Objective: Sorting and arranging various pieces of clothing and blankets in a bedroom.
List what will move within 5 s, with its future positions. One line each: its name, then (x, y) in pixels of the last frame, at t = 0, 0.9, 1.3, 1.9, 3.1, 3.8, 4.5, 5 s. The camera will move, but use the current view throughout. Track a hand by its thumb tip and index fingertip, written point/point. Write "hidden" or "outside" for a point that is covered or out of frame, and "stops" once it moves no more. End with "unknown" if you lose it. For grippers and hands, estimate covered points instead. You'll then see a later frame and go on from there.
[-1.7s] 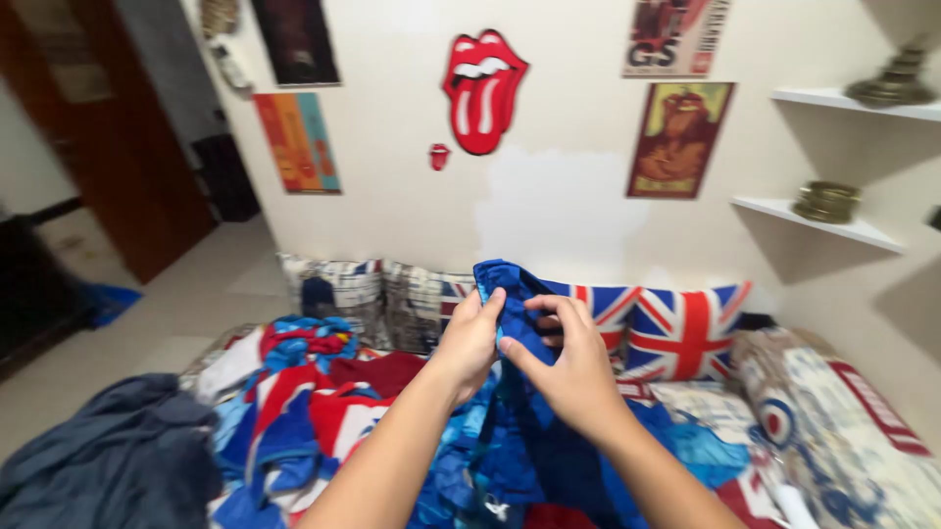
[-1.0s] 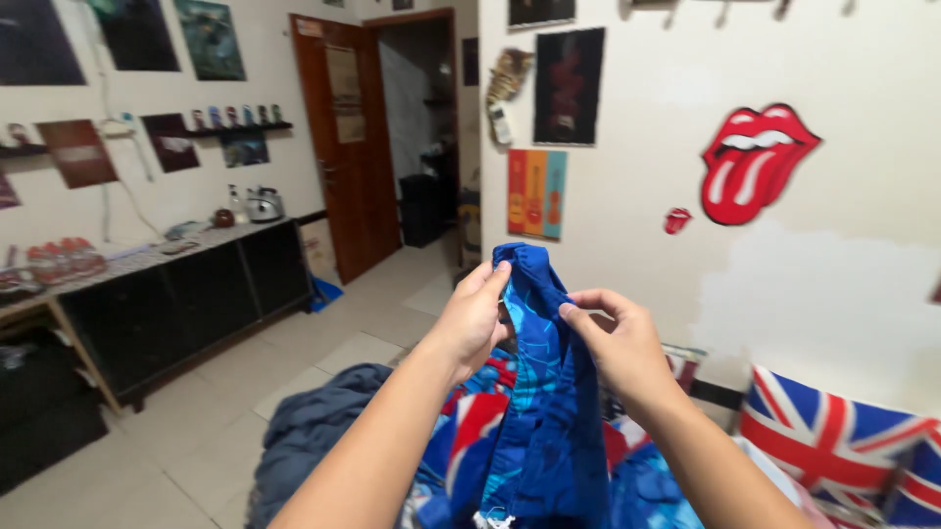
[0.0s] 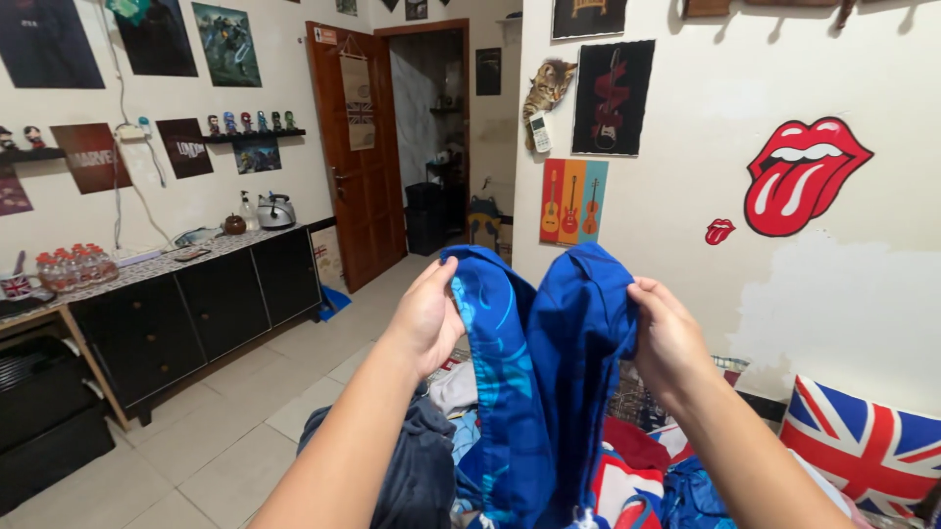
small blue patterned bolster cover: (541, 389) (659, 408) (719, 412) (653, 375) (614, 423) (591, 474) (387, 409) (311, 376)
left hand: (451, 256)/(479, 257) (628, 252)/(624, 265) (628, 223)/(629, 237) (522, 208)/(529, 214) (648, 374)/(669, 356) (588, 335)/(612, 341) (368, 299)/(389, 305) (272, 300)/(273, 312)
right hand: (632, 285)/(615, 281) (729, 296)/(710, 311) (794, 299)/(780, 307) (838, 269)/(824, 262) (690, 388)/(692, 367) outside/(665, 501) (414, 448)/(418, 441) (391, 366)/(387, 371)

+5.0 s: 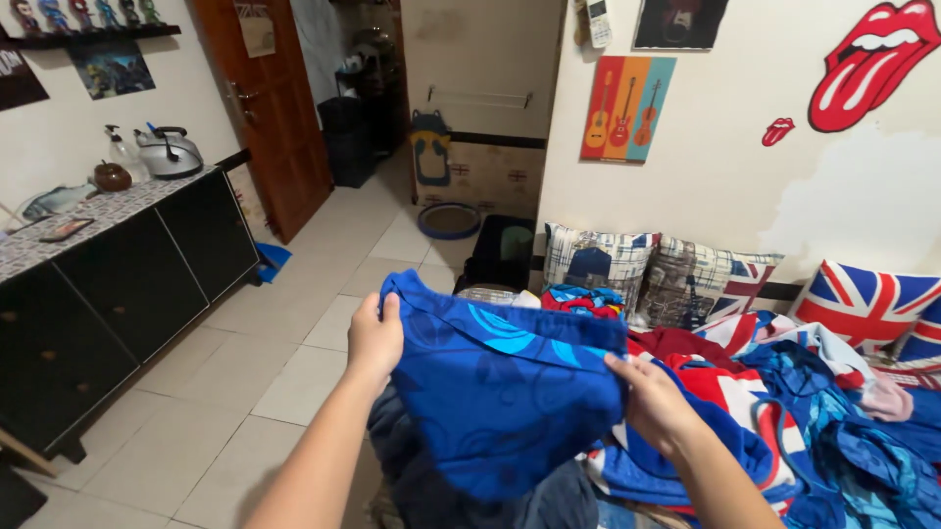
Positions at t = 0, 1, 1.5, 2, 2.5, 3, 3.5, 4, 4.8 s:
small blue patterned bolster cover: (497, 389) (459, 256) (307, 279) (203, 287) (178, 229) (182, 178) (183, 160) (140, 129) (169, 146)
left hand: (394, 296)/(394, 312) (426, 259)/(449, 269) (258, 240)/(319, 244) (147, 248)/(183, 258) (126, 196)/(126, 194) (167, 153)/(178, 156) (169, 131)/(178, 139) (128, 115)/(151, 114) (160, 135)/(174, 144)
right hand: (608, 356)/(592, 361) (431, 251)/(415, 251) (324, 271)/(361, 221) (245, 255)/(254, 256) (216, 180)/(218, 184) (208, 135)/(212, 140) (194, 122)/(195, 126) (145, 107)/(161, 108) (173, 136)/(180, 130)

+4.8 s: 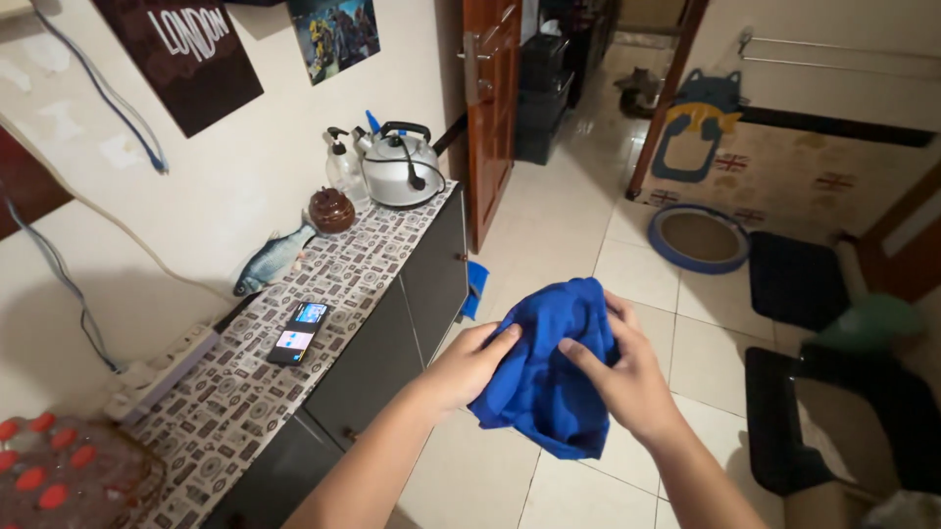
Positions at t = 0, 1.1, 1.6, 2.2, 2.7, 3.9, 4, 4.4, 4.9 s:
small blue patterned bolster cover: (547, 367) (473, 376) (444, 371) (500, 436) outside (609, 525) (613, 514) outside (559, 516)
left hand: (518, 328)/(536, 340) (305, 379)/(289, 339) (299, 380)/(281, 340) (427, 346)/(453, 319) (562, 441)/(591, 451) (609, 481)/(630, 485) (601, 457)/(620, 460) (589, 435)/(596, 441) (578, 438)/(587, 427)
right hand: (566, 346)/(570, 316) (423, 300)/(432, 296) (387, 296)/(399, 293) (451, 351)/(466, 340) outside outside outside (656, 506)/(645, 512) (614, 491)/(627, 495)

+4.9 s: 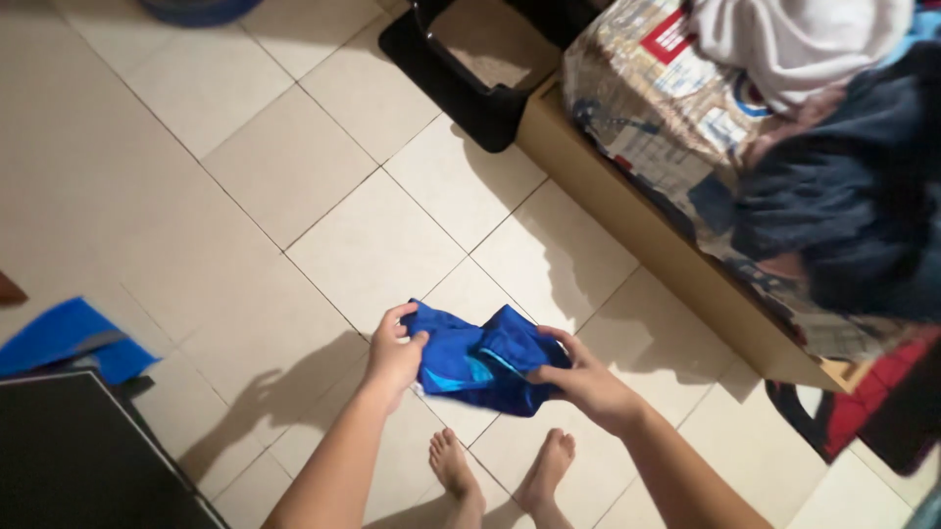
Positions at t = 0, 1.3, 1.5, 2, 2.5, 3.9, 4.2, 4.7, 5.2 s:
small blue patterned bolster cover: (482, 363) (471, 315) (471, 315) (471, 315) (471, 315) hidden hidden hidden hidden
left hand: (432, 337)/(422, 311) (422, 332)/(422, 313) (419, 314)/(414, 309) (387, 277)/(386, 274) (454, 229)/(444, 184) unknown
right hand: (535, 372)/(534, 333) (522, 322)/(524, 325) (540, 306)/(533, 307) (584, 259)/(571, 257) outside unknown

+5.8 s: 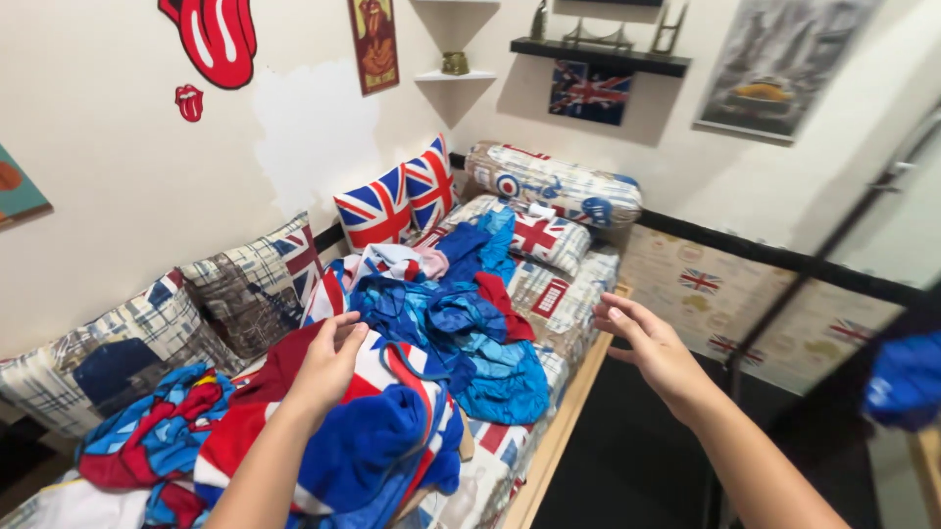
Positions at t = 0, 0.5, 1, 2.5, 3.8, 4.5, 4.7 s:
blue floral pillowcase: (422, 313) (422, 313) (422, 313) (353, 270) (358, 295) (392, 247) (386, 239)
left hand: (363, 325)/(360, 314) (380, 295)/(368, 294) (402, 308)/(385, 305) (323, 147)/(306, 138) (347, 230)/(324, 189) (216, 176)/(205, 177) (184, 166)/(169, 170)
right hand: (618, 312)/(601, 297) (506, 259)/(496, 258) (449, 286)/(442, 288) (444, 320)/(435, 313) (365, 193)/(371, 204) (462, 152)/(464, 149) (480, 129)/(482, 126)

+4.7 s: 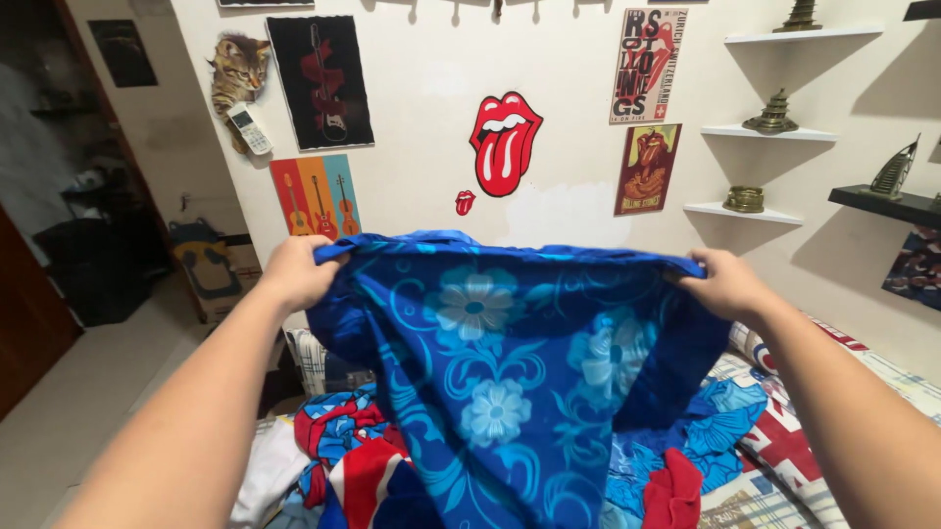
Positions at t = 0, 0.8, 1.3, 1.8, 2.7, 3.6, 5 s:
blue floral pillowcase: (515, 367) (481, 322) (474, 314) (499, 325) (380, 481) outside outside
dark gray-blue blanket: (224, 504) (224, 504) hidden hidden outside outside outside
left hand: (345, 259)/(340, 258) (324, 167)/(329, 178) (317, 131)/(321, 135) (292, 207)/(294, 207) outside/(175, 491) outside outside
right hand: (676, 282)/(684, 278) (655, 251)/(646, 260) (662, 232)/(666, 235) (666, 177)/(680, 180) (390, 436)/(387, 435) outside outside

